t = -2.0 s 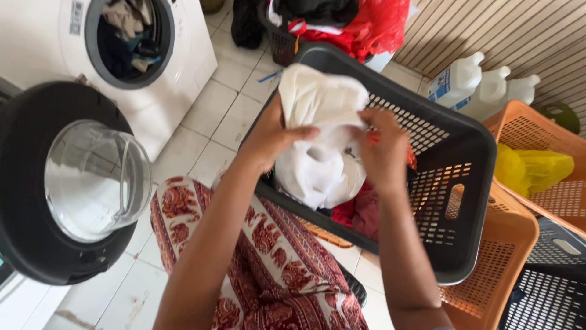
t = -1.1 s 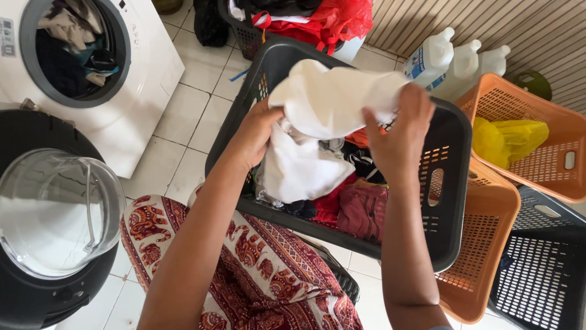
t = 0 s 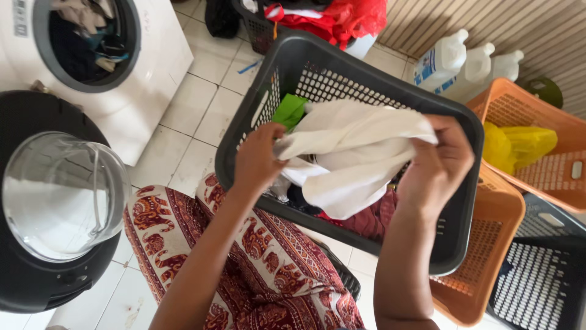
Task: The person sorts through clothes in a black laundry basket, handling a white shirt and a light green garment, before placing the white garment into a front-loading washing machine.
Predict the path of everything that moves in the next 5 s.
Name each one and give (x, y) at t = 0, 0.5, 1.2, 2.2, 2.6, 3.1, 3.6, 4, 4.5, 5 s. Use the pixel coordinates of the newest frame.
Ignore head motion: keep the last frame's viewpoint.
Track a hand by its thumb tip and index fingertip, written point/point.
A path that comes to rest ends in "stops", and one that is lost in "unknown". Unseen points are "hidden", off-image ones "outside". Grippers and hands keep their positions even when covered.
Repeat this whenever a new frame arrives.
white printed T-shirt: (353, 154) (328, 157) (326, 175) (318, 176) (325, 177) (352, 178) (330, 179) (305, 186) (323, 176) (332, 177)
left hand: (292, 159)/(287, 130) (286, 145)/(295, 129) (294, 145)/(292, 116) (301, 139)/(304, 130) (314, 166)/(310, 139) (298, 164)/(306, 152) (306, 143)/(313, 141) (296, 133)/(310, 136) (294, 163)/(278, 111) (295, 157)/(304, 135)
right hand: (415, 133)/(418, 124) (367, 157)/(386, 107) (372, 156)/(369, 140) (310, 178)/(338, 125) (337, 164)/(351, 127) (382, 154)/(394, 126) (365, 148)/(392, 108) (301, 192)/(323, 142) (357, 144)/(354, 139) (371, 133)/(367, 136)

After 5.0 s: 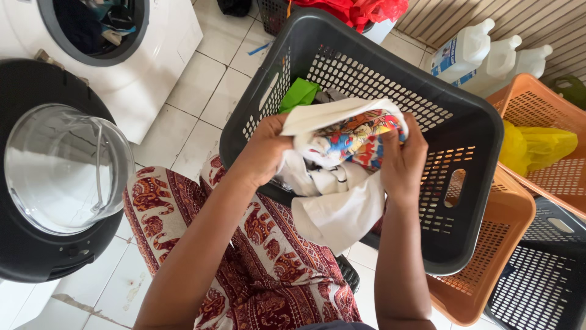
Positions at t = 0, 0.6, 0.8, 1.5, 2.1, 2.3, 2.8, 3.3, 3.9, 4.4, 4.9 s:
white printed T-shirt: (341, 165) (318, 162) (323, 164) (343, 171) (301, 142) (301, 136) (298, 133) (323, 143) (312, 156) (330, 167) (318, 165)
left hand: (303, 142)/(314, 120) (309, 138)/(314, 112) (303, 132)/(312, 113) (299, 148)/(305, 140) (252, 97)/(275, 89) (239, 93)/(266, 84) (269, 107)/(287, 98) (308, 152)/(292, 99) (276, 140)/(289, 122) (301, 148)/(313, 150) (299, 157)/(307, 140)
right hand: (385, 121)/(381, 124) (329, 152)/(343, 138) (352, 143)/(358, 143) (415, 124)/(412, 127) (312, 164)/(324, 159) (357, 145)/(360, 144) (310, 154)/(319, 145) (371, 147)/(369, 130) (340, 171)/(364, 146) (370, 149)/(366, 141) (333, 162)/(345, 148)

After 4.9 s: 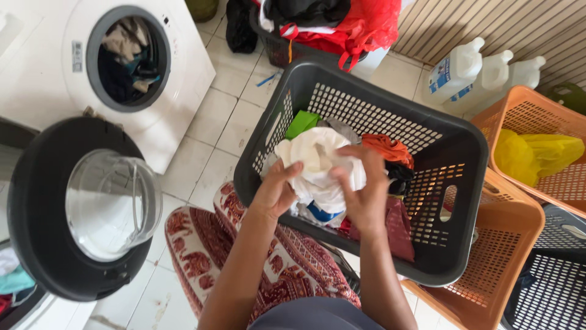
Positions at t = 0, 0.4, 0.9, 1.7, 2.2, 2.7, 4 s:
white printed T-shirt: (319, 170) (325, 169) (382, 173) (340, 164) (366, 170) (324, 168) (325, 159)
left hand: (300, 163)/(308, 146) (312, 171)/(309, 145) (315, 176)/(314, 176) (346, 192)/(338, 162) (332, 170)/(329, 166) (324, 169)/(330, 158) (332, 159)/(335, 117)
right hand: (331, 166)/(342, 151) (355, 164)/(366, 164) (470, 165)/(473, 165) (361, 176)/(372, 178) (434, 155)/(446, 141) (352, 174)/(357, 166) (340, 176)/(371, 159)

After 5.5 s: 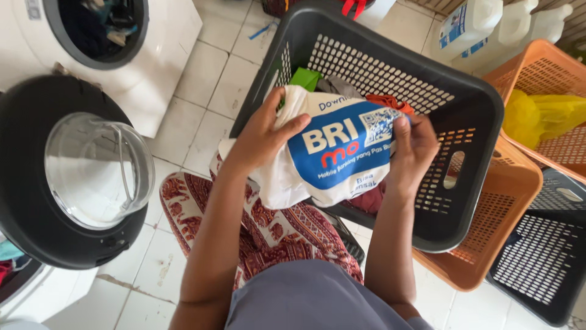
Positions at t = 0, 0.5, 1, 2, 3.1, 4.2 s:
white printed T-shirt: (325, 147) (326, 141) (327, 139) (323, 139) (382, 131) (371, 140)
left hand: (309, 119)/(299, 97) (305, 116)/(290, 93) (300, 112)/(282, 83) (320, 137)/(323, 120) (338, 151)/(335, 138) (332, 197)/(333, 175)
right hand: (402, 119)/(396, 122) (400, 119)/(396, 125) (406, 120)/(400, 127) (327, 157)/(350, 122) (493, 111)/(458, 110) (472, 106)/(455, 101)

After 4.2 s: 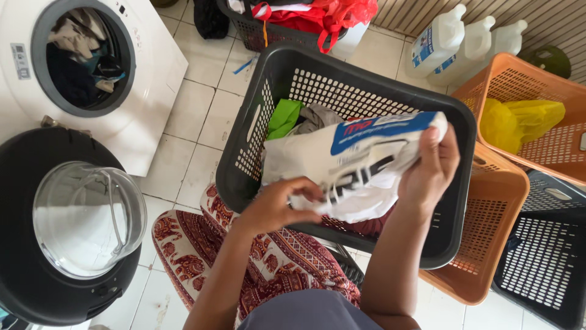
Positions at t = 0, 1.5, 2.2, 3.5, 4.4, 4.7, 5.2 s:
white printed T-shirt: (350, 165) (319, 168) (292, 166) (335, 152) (343, 149) (360, 140) (338, 153)
left hand: (319, 222)/(319, 200) (261, 135)/(272, 138) (245, 121)/(265, 117) (301, 135)/(301, 136) (333, 162)/(322, 145) (323, 149)/(321, 131) (309, 113)/(311, 115)
right hand: (435, 129)/(421, 125) (368, 160)/(396, 132) (315, 180)/(328, 160) (371, 142)/(391, 122) (416, 131)/(400, 137) (479, 126)/(455, 126) (379, 131)/(399, 119)

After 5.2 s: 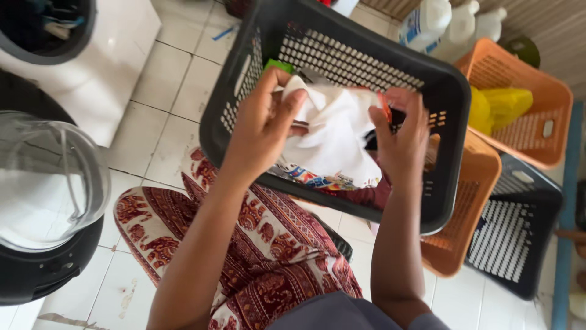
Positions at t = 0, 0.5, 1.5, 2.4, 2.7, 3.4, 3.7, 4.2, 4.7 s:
white printed T-shirt: (330, 133) (292, 117) (366, 80) (299, 122) (327, 94) (363, 97) (371, 92) (386, 102) (272, 109)
left hand: (300, 87)/(302, 91) (189, 54)/(206, 66) (315, 138)/(301, 111) (278, 83)/(272, 68) (283, 121)/(272, 94) (302, 143)/(303, 103) (277, 92)/(290, 71) (303, 124)/(302, 106) (264, 62)/(220, 55)
right hand: (372, 109)/(392, 97) (364, 119)/(371, 117) (474, 26)/(492, 7) (303, 89)/(310, 83) (366, 73)/(366, 58) (456, 79)/(455, 78) (568, 72)/(543, 57) (537, 47)/(551, 24) (318, 93)/(330, 87)

